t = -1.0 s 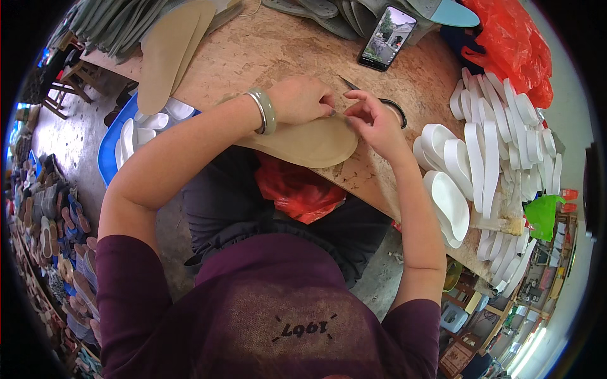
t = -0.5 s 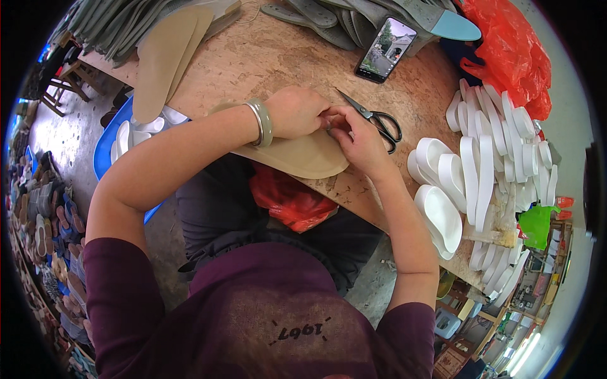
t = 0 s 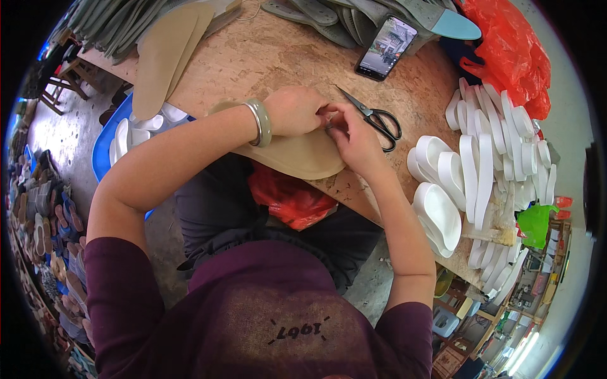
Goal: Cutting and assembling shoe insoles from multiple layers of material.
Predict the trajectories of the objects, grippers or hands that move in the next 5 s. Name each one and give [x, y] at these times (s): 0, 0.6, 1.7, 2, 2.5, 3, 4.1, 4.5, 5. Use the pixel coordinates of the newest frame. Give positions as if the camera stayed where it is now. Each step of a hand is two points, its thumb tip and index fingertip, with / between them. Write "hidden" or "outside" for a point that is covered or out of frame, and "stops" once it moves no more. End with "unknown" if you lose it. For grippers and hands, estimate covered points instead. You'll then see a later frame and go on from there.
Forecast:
tan insole layered on a white sole: [283, 148] [283, 148] [288, 163] [290, 154] [289, 155] [305, 175] [332, 208] [335, 194] [320, 193]
left hand: [323, 121]/[322, 116] [323, 129]/[322, 122] [331, 135]/[328, 129] [331, 130]/[329, 124] [339, 136]/[335, 129] [342, 130]/[335, 125] [352, 129]/[366, 136] [323, 150]/[361, 175] [312, 147]/[343, 157]
right hand: [331, 131]/[329, 109] [339, 135]/[344, 113] [344, 143]/[349, 127] [351, 136]/[360, 119] [371, 154]/[376, 141] [356, 162]/[370, 142] [373, 186]/[380, 159] [373, 171]/[384, 144] [332, 175]/[339, 144]

